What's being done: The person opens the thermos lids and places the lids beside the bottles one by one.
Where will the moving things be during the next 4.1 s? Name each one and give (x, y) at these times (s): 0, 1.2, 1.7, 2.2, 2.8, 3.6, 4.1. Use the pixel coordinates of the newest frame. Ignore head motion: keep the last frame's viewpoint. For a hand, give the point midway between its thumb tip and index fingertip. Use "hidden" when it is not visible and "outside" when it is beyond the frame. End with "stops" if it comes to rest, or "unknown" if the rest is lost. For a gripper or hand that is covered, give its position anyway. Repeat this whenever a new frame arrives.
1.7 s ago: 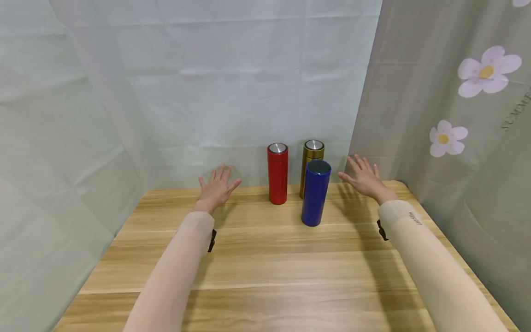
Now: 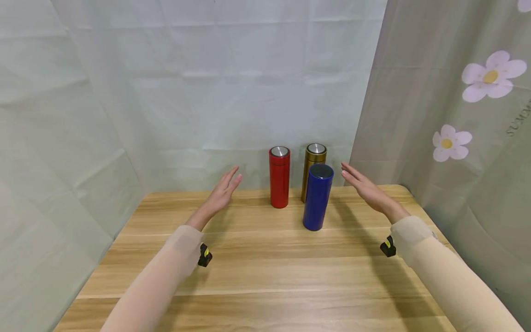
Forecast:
left hand: (229, 171) (233, 174) (240, 176) (247, 177) (256, 178) (268, 180) (267, 181)

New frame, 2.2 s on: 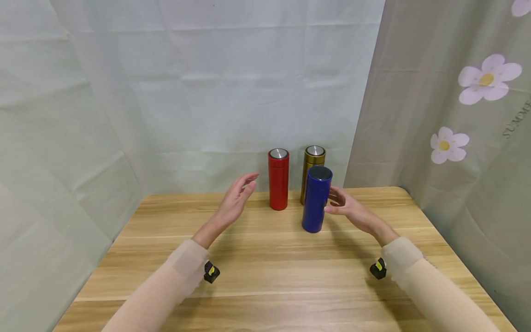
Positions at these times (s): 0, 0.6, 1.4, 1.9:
left hand: (246, 179) (255, 180) (267, 181) (266, 182)
right hand: (316, 196) (312, 199) (308, 199) (306, 201)

